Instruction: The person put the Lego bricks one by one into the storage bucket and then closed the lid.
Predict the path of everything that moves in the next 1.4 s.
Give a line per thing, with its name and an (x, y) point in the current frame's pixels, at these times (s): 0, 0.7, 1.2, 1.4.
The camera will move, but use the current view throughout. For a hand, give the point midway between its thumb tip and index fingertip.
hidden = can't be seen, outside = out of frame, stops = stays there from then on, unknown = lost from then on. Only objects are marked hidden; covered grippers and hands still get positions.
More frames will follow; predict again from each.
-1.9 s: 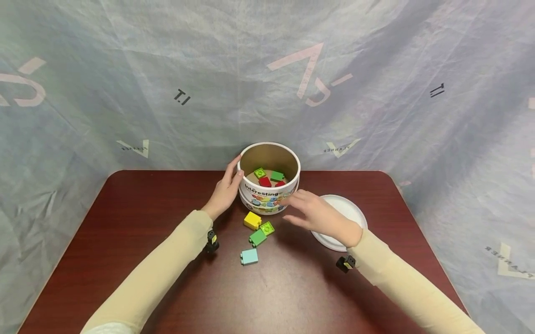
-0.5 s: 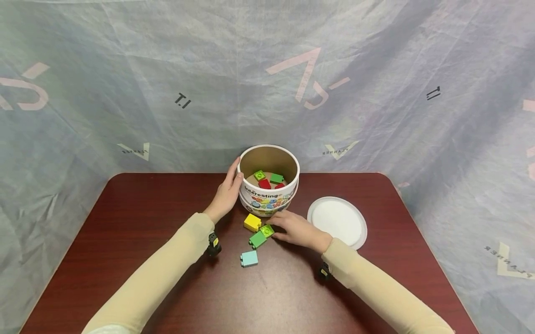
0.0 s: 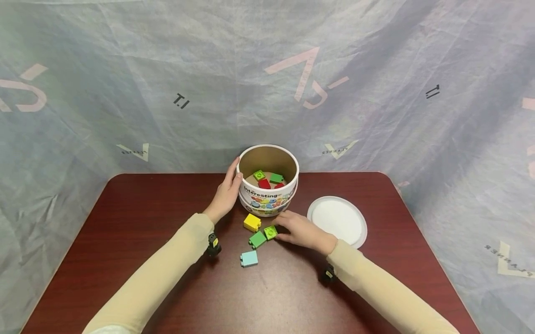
lime green Lego brick: (270, 232) (276, 224) (280, 209) (279, 194)
right hand: (273, 233) (280, 225) (283, 209) (283, 195)

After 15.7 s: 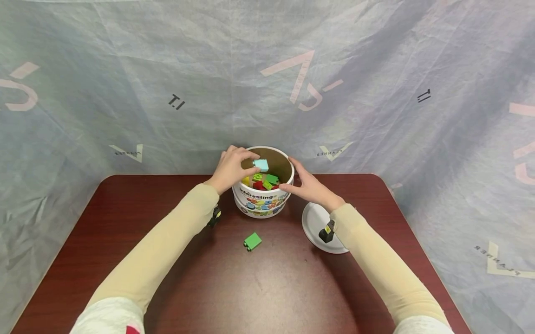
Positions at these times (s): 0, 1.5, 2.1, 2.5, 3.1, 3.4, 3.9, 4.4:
left hand: (261, 165) (245, 196) (246, 223) (250, 236) (254, 244) (253, 243) (251, 242) (253, 235)

